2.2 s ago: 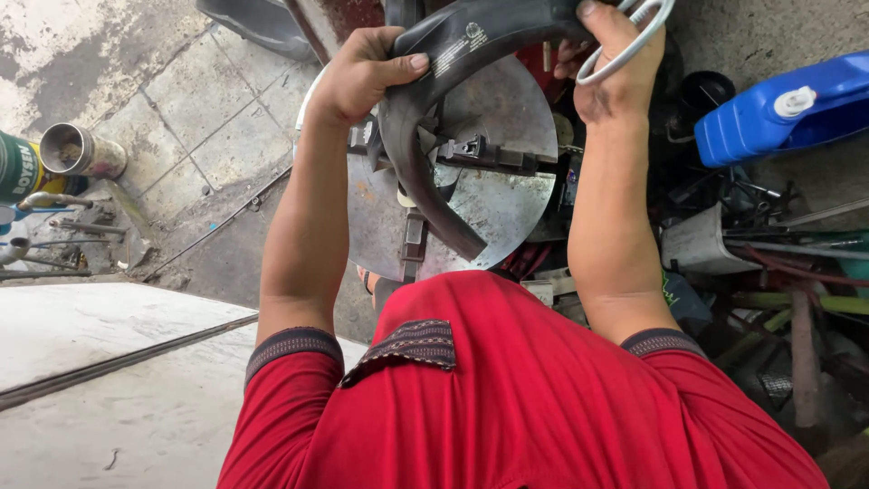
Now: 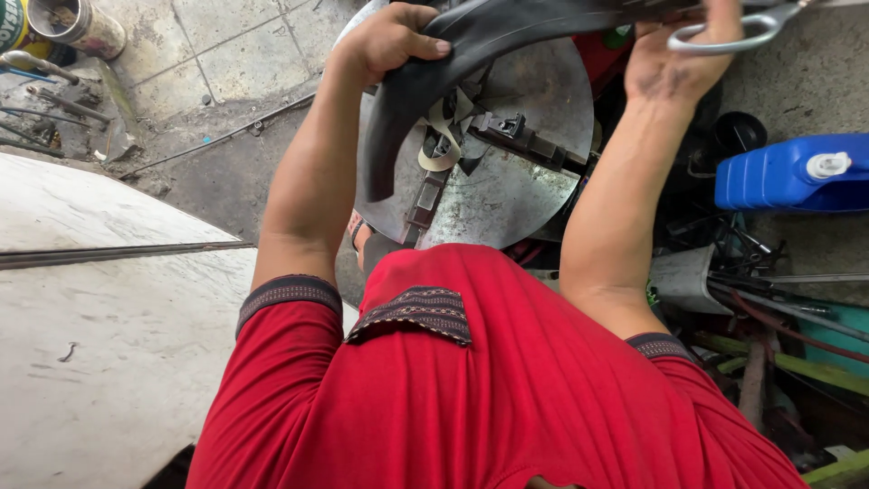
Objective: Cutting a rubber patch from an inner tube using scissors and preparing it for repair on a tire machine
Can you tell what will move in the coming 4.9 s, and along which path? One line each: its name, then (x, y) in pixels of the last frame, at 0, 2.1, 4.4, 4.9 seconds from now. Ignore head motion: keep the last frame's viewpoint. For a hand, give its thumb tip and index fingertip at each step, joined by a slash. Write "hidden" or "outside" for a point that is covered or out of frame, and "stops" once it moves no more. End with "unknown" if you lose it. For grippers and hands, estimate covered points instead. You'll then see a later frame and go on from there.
black rubber inner tube: (492, 30) (472, 47) hidden hidden
scissors with gray-white handles: (767, 20) (549, 136) (542, 104) (550, 108)
left hand: (447, 53)/(451, 44) (517, 31)/(511, 6) unknown
right hand: outside (543, 156)/(523, 155) (542, 123)/(511, 133) (563, 120)/(518, 133)

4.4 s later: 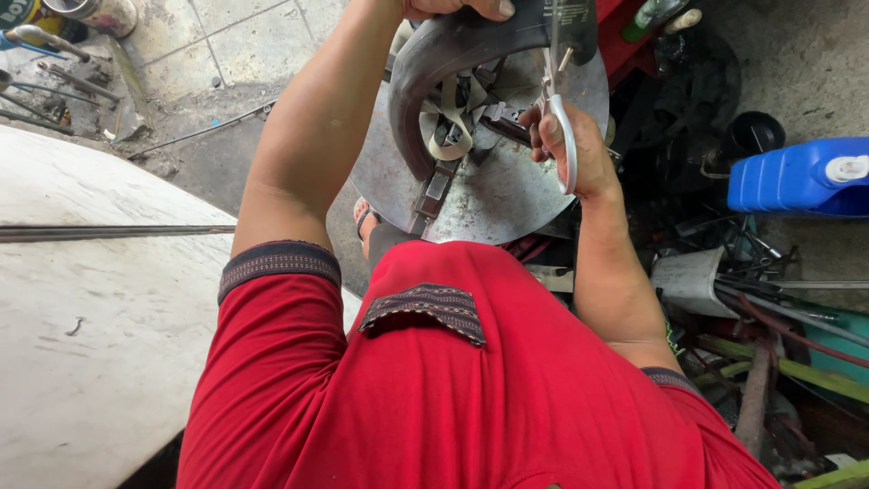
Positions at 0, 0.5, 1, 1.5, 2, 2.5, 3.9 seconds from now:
right hand: (553, 120)/(521, 130) (574, 118)/(528, 130) (563, 128)/(541, 121) (563, 119)/(530, 116) (555, 118)/(523, 115) (555, 122)/(529, 121) (542, 121)/(535, 141)

